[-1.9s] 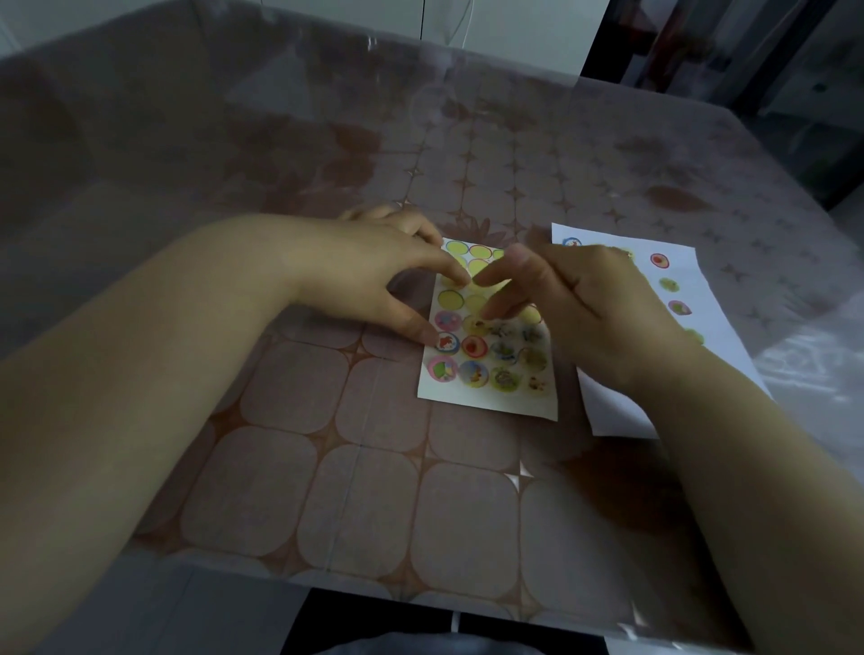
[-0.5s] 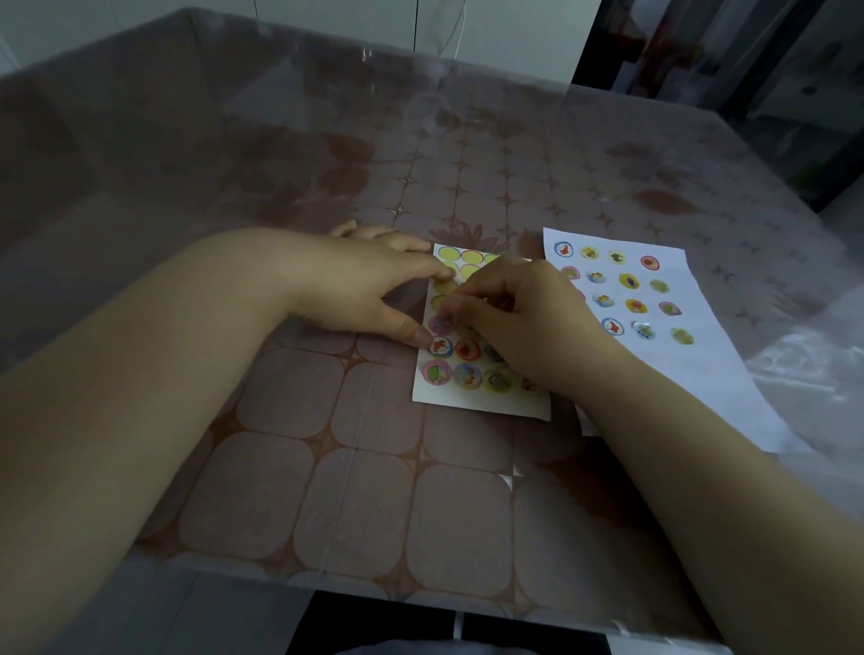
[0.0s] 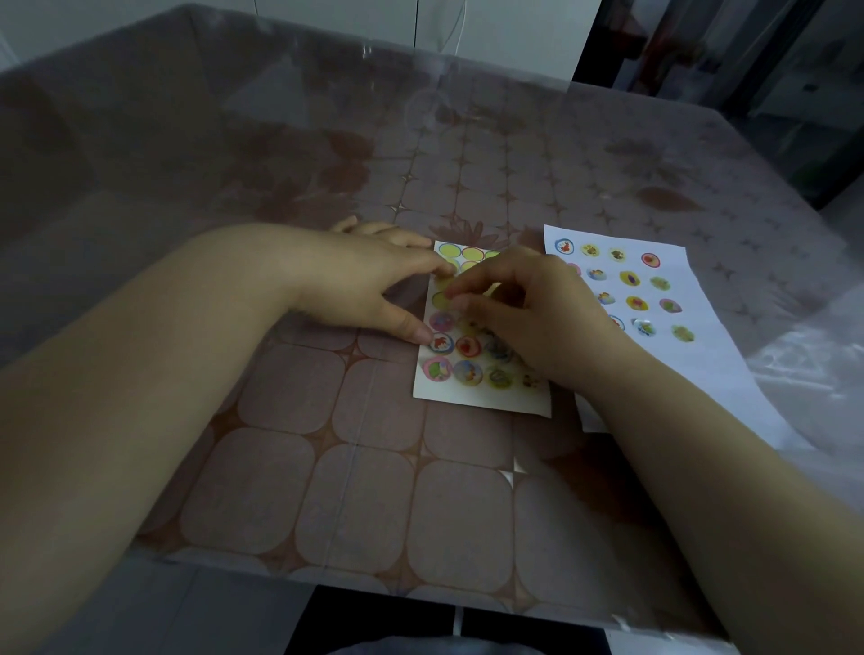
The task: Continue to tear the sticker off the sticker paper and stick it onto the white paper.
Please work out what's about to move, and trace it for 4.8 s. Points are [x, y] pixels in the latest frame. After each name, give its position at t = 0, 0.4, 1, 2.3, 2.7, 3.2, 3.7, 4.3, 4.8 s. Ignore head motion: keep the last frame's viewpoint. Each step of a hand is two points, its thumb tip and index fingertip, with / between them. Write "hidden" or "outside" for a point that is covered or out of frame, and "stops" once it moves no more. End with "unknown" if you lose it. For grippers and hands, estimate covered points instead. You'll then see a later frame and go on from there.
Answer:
yellow sticker sheet: [483, 328] [483, 328] [488, 319] [496, 282] [494, 304] [489, 294] [494, 271] [479, 236] [488, 264]
round pink sticker: [441, 321] [441, 321] [441, 321] hidden hidden [460, 270] [467, 271] [587, 306] [578, 314]
left hand: [434, 338]/[462, 264] [465, 349]/[466, 271] [478, 366]/[470, 259] [473, 273]/[482, 184] [468, 280]/[519, 235] [468, 241]/[490, 237] [465, 242]/[468, 183] [435, 202]/[437, 134] [448, 233]/[459, 164]
right hand: [452, 294]/[441, 299] [495, 267]/[466, 248] [464, 317]/[458, 246] [480, 243]/[471, 243] [478, 255]/[472, 251] [464, 267]/[455, 255] [466, 260]/[467, 262] [574, 302]/[578, 301] [563, 308]/[566, 301]

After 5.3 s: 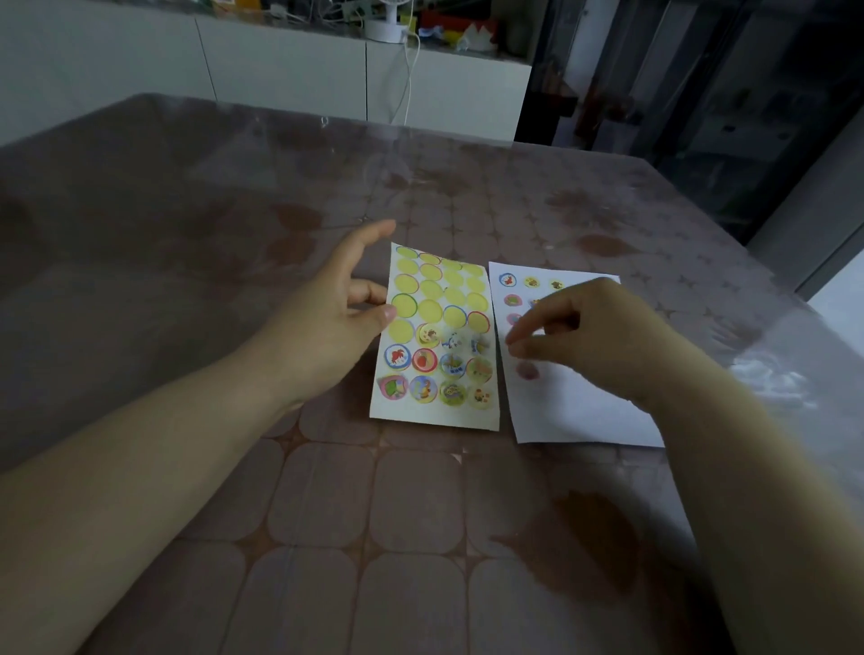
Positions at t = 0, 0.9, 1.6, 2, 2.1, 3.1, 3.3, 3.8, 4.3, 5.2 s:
yellow sticker sheet: [436, 338] [438, 347] [431, 362] [427, 371] stops
round yellow cartoon sticker: [429, 335] [429, 335] [428, 362] [428, 366] [444, 354] [556, 372] stops
left hand: [398, 307]/[410, 219] [417, 359]/[445, 298] [406, 362]/[437, 294] [401, 358]/[448, 302] [405, 358]/[450, 327] [428, 354]/[442, 322] [433, 358]/[438, 325] [431, 371]/[442, 323] [449, 411]/[446, 311] [447, 412]/[445, 331]
right hand: [507, 345]/[503, 343] [434, 342]/[433, 347] [427, 352]/[420, 358] [428, 369]/[423, 345] [445, 353]/[432, 312] [541, 374]/[559, 341] [544, 372]/[565, 347] [490, 332]/[487, 336] [442, 374]/[431, 341] [454, 354]/[453, 352]

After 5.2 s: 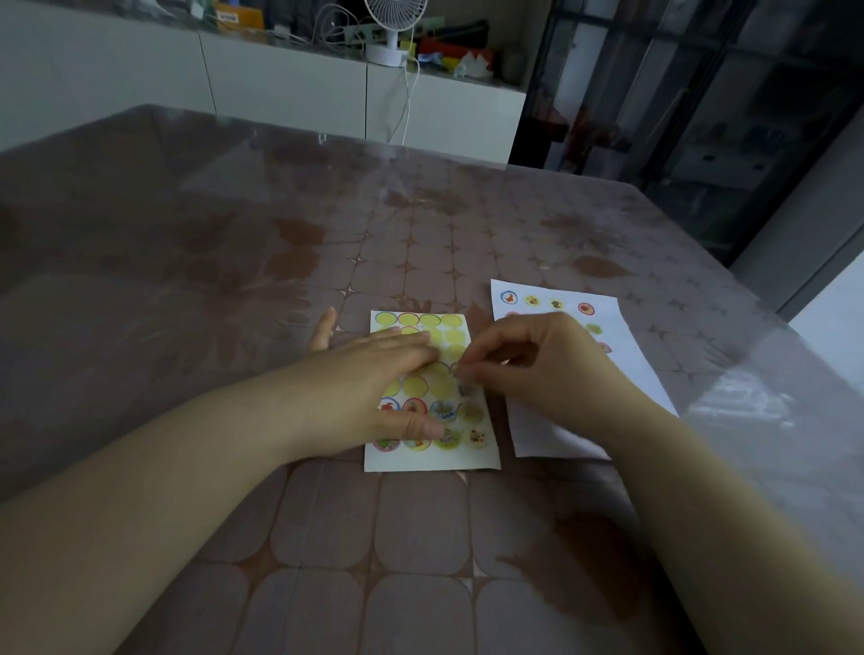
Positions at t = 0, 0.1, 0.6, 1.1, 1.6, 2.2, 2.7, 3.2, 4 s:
round white and blue sticker: [460, 374] [519, 338] [590, 389] [584, 392] hidden hidden [590, 392] stops
round blue and green sticker: [471, 388] [471, 388] [471, 388] [471, 388] [471, 388] [501, 363] [633, 389] stops
left hand: [452, 429]/[448, 348] [463, 435]/[453, 344] [452, 427]/[464, 332] [452, 429]/[461, 341] [444, 421]/[456, 345] [450, 425]/[455, 354] [452, 421]/[469, 345] stops
right hand: [460, 372]/[459, 369] [515, 342]/[521, 339] [572, 397]/[580, 388] [572, 390]/[611, 348] [460, 375]/[451, 361] [492, 357]/[497, 359] [613, 393]/[618, 386] stops

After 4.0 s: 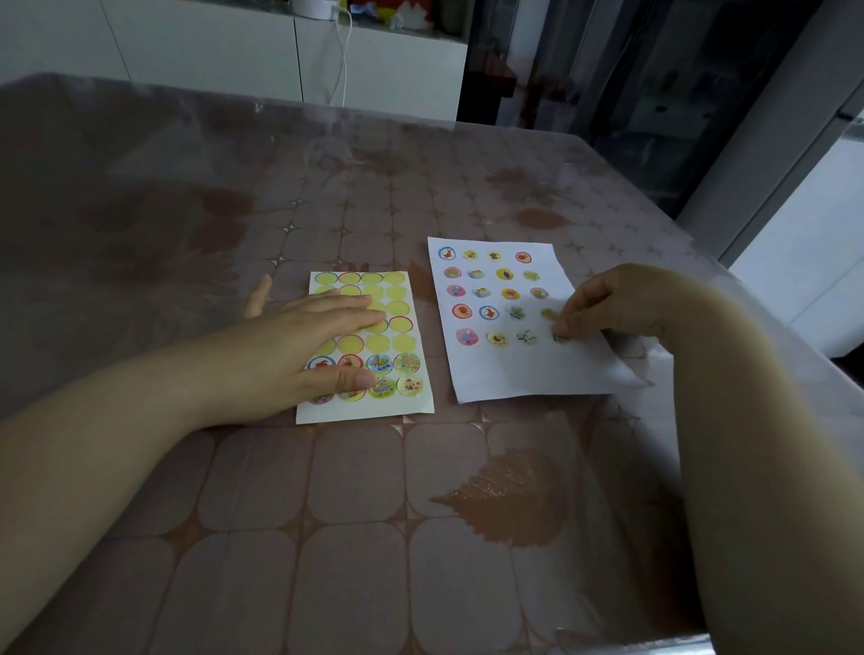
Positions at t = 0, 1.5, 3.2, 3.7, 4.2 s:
blue-rimmed sticker with red figure: [320, 363] [322, 375] [483, 341] [468, 360] [469, 360]
left hand: [372, 377]/[401, 309] [326, 410]/[345, 304] [329, 406]/[351, 288] [330, 407]/[351, 289] [333, 422]/[360, 291]
right hand: [545, 335]/[557, 331] [321, 374]/[308, 363] [466, 330]/[474, 343] [456, 350]/[461, 345] [446, 327]/[440, 322]

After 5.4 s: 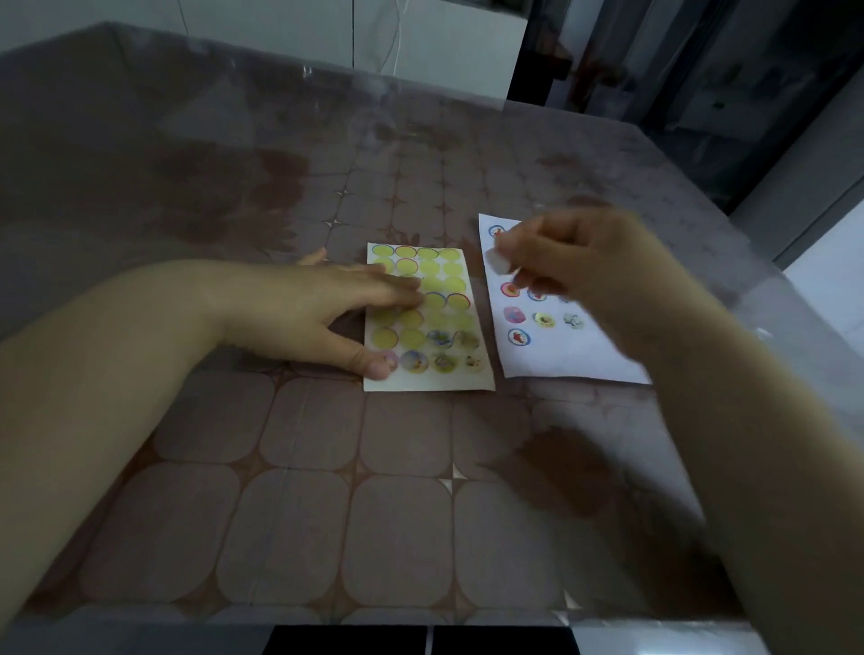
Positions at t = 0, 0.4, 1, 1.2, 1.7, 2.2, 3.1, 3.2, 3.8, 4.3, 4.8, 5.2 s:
round red-rimmed sticker: [498, 259] [562, 330] [552, 340] [550, 342] [550, 342] [550, 342] [550, 342] [550, 342] [550, 342] [550, 342] [550, 342] hidden
blue-rimmed green sticker: [437, 339] [437, 339] [437, 339] [437, 339] [439, 338] [438, 339] [441, 333] [448, 324] [592, 335] [581, 344] [583, 347] hidden
right hand: [492, 239]/[490, 263] [563, 325]/[568, 330] [555, 332]/[547, 345] [544, 325]/[530, 321] [438, 339]/[433, 335] [432, 339]/[425, 331] [442, 320]/[437, 326] [444, 312]/[438, 319] [583, 322]/[585, 337] [568, 340]/[594, 312] [560, 305]/[564, 308] [462, 341]/[453, 324]

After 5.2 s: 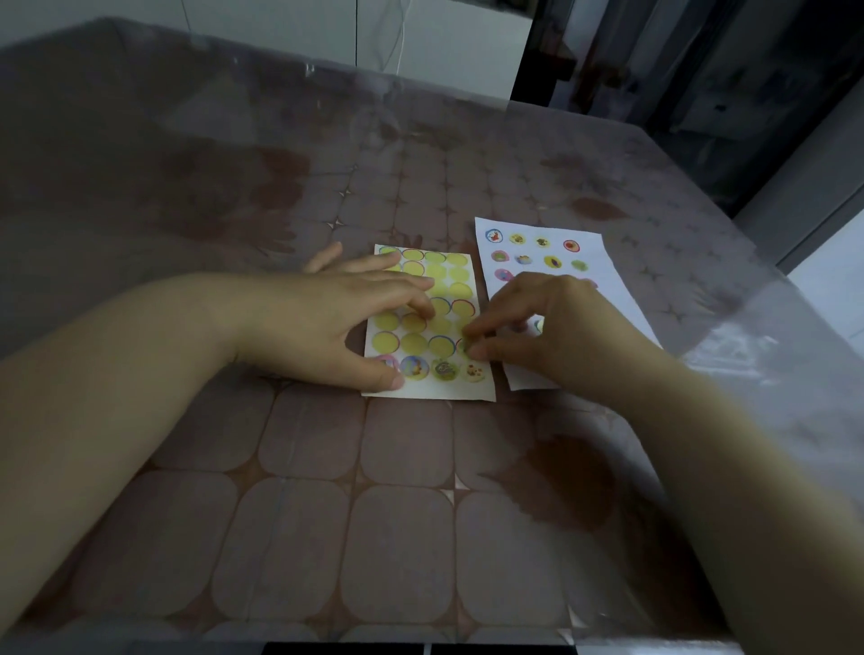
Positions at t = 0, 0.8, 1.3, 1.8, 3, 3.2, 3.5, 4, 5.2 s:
left hand: [410, 380]/[448, 299] [451, 372]/[472, 293] [450, 372]/[471, 294] [450, 372]/[474, 295] [449, 368]/[475, 295] [450, 368]/[472, 294] [447, 367]/[472, 284] [446, 367]/[469, 284] [458, 376]/[468, 286]
right hand: [464, 347]/[454, 329] [463, 351]/[470, 347] [461, 347]/[461, 340] [464, 350]/[470, 347] [463, 333]/[458, 317] [462, 332]/[465, 315] [462, 326]/[470, 301] [462, 329]/[464, 312] [461, 327]/[463, 319]

